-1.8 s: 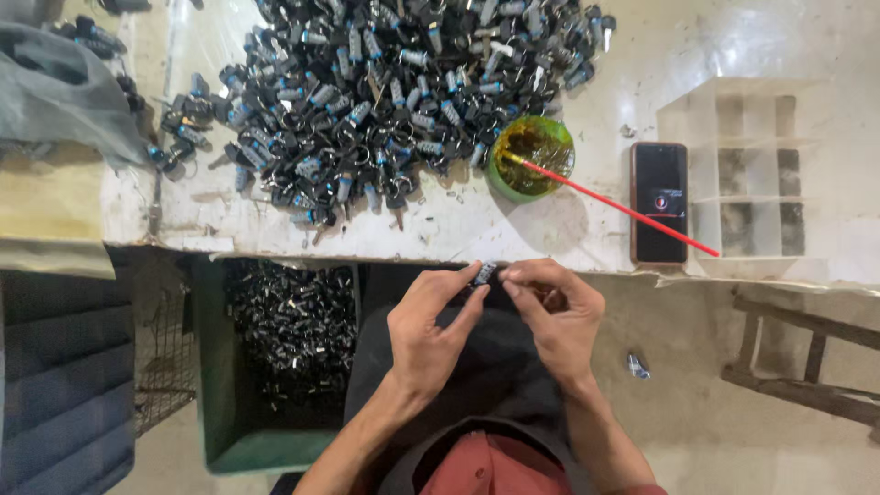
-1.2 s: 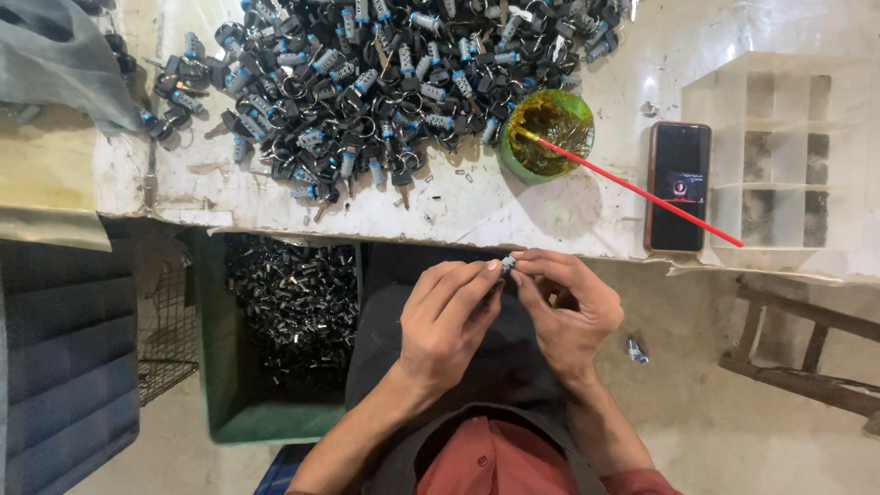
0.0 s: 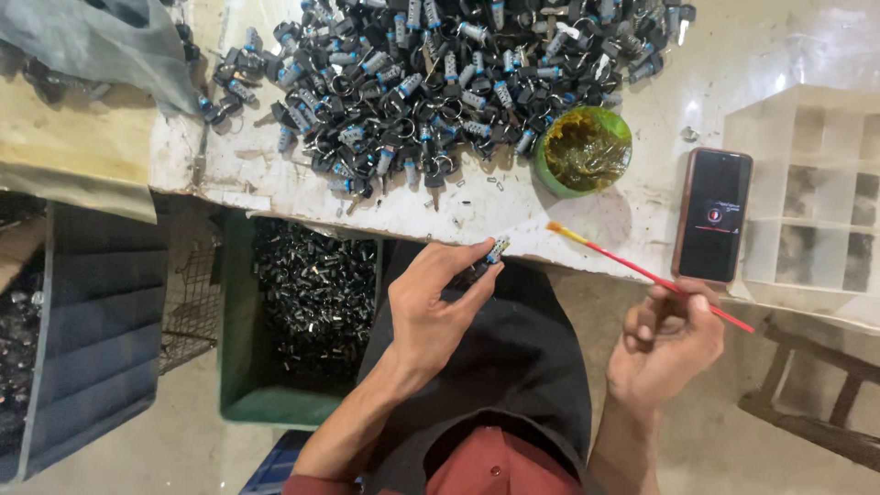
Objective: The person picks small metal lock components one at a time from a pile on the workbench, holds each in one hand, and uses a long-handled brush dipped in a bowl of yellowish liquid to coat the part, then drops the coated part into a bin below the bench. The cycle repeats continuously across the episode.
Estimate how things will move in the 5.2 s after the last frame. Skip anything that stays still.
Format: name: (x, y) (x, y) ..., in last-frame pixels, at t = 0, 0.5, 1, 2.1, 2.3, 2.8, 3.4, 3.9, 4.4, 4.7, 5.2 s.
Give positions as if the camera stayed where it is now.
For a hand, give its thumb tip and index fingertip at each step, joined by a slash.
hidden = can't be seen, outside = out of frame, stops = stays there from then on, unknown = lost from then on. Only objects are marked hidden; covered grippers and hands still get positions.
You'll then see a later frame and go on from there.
red long-handled brush: (650, 276) (666, 208) (659, 216) (659, 216) (659, 216) (659, 216) (659, 216) (645, 264) (644, 276) (657, 275) (674, 206)
grey and blue lock cylinder with key: hidden hidden hidden (519, 277) (522, 281) (529, 281) (527, 293) (489, 245) (499, 248) (494, 248) hidden
grey and blue lock cylinder with key: (384, 161) (384, 161) (384, 161) (384, 161) (384, 161) (384, 161) (384, 161) (384, 161) (384, 161) (385, 177) (387, 207)
left hand: (494, 270)/(485, 239) (403, 266)/(362, 232) (406, 173)/(396, 160) (516, 294)/(513, 265) (515, 297)/(515, 267) (512, 301)/(520, 277) (521, 310)/(519, 280) (489, 262)/(480, 233) (501, 268)/(488, 235) (491, 268)/(479, 241) (395, 161)/(376, 148)
right hand: (700, 300)/(676, 286) (649, 223)/(649, 203) (500, 226)/(520, 183) (542, 283)/(554, 276) (535, 284)/(546, 275) (534, 288)/(548, 284) (584, 267)/(593, 263) (704, 281)/(681, 271) (690, 297)/(672, 285) (696, 294)/(685, 284) (604, 234)/(594, 241)

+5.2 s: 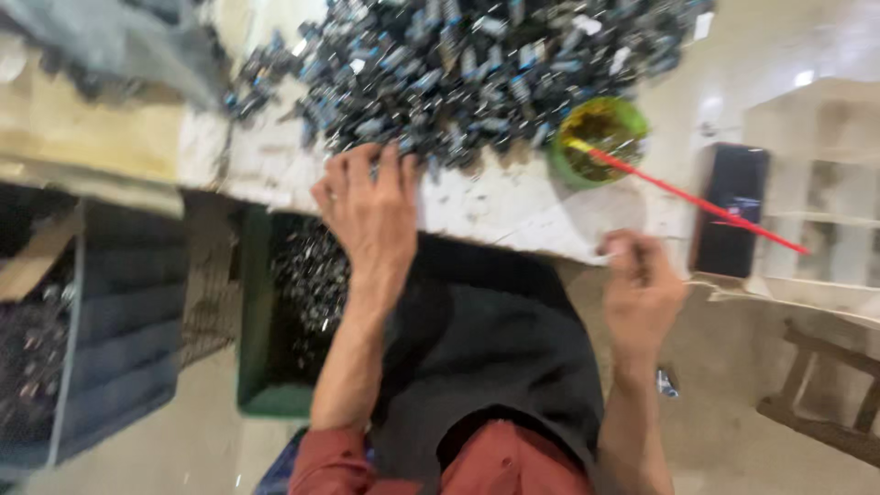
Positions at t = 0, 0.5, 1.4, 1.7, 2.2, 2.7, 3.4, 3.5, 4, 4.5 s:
red long-handled brush: (687, 197) (687, 197) (687, 197) (687, 197) (698, 209) (646, 279) (698, 207) stops
grey and blue lock cylinder with key: (406, 203) (407, 232) (538, 270) (541, 272) (521, 255) (510, 254) hidden hidden hidden hidden
grey and blue lock cylinder with key: hidden hidden hidden hidden hidden hidden hidden hidden (368, 225) (437, 245)
left hand: (412, 157)/(393, 144) (422, 249)/(404, 224) (522, 284)/(525, 258) (528, 286)/(542, 243) (518, 272)/(510, 247) (507, 273)/(495, 245) (434, 223)/(413, 221) (439, 181)/(415, 181) (371, 224)/(362, 211) (440, 262)/(438, 226)
right hand: (621, 230)/(611, 236) (512, 224)/(522, 189) (548, 278)/(559, 267) (550, 276)/(547, 259) (714, 220)/(688, 205) (692, 290)/(666, 284) (627, 238)/(627, 234) (560, 287)/(559, 294) (506, 282)/(507, 269) (540, 281)/(534, 270)

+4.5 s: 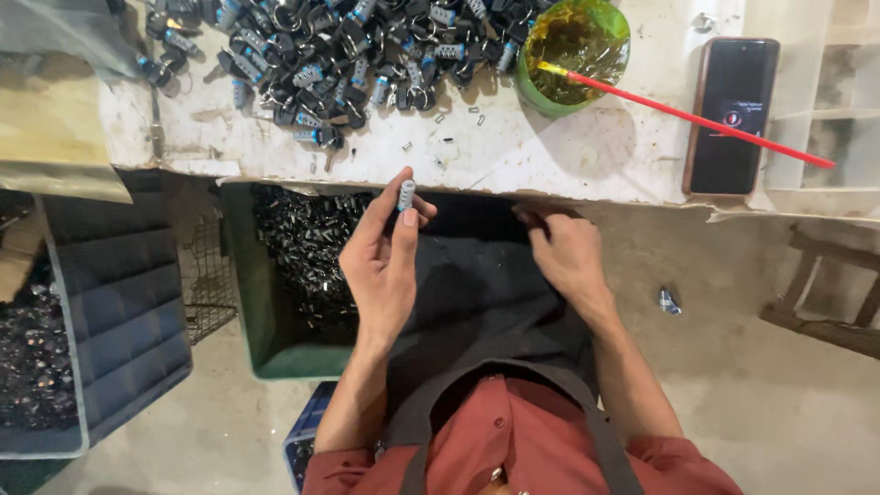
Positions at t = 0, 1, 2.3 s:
grey and blue lock cylinder with key: (406, 197) (472, 225) (518, 234)
left hand: (411, 214)/(404, 175) (473, 240)/(465, 212) (513, 249)/(506, 220)
right hand: (527, 219)/(521, 208) (514, 228)/(518, 217) (694, 139)/(693, 117)

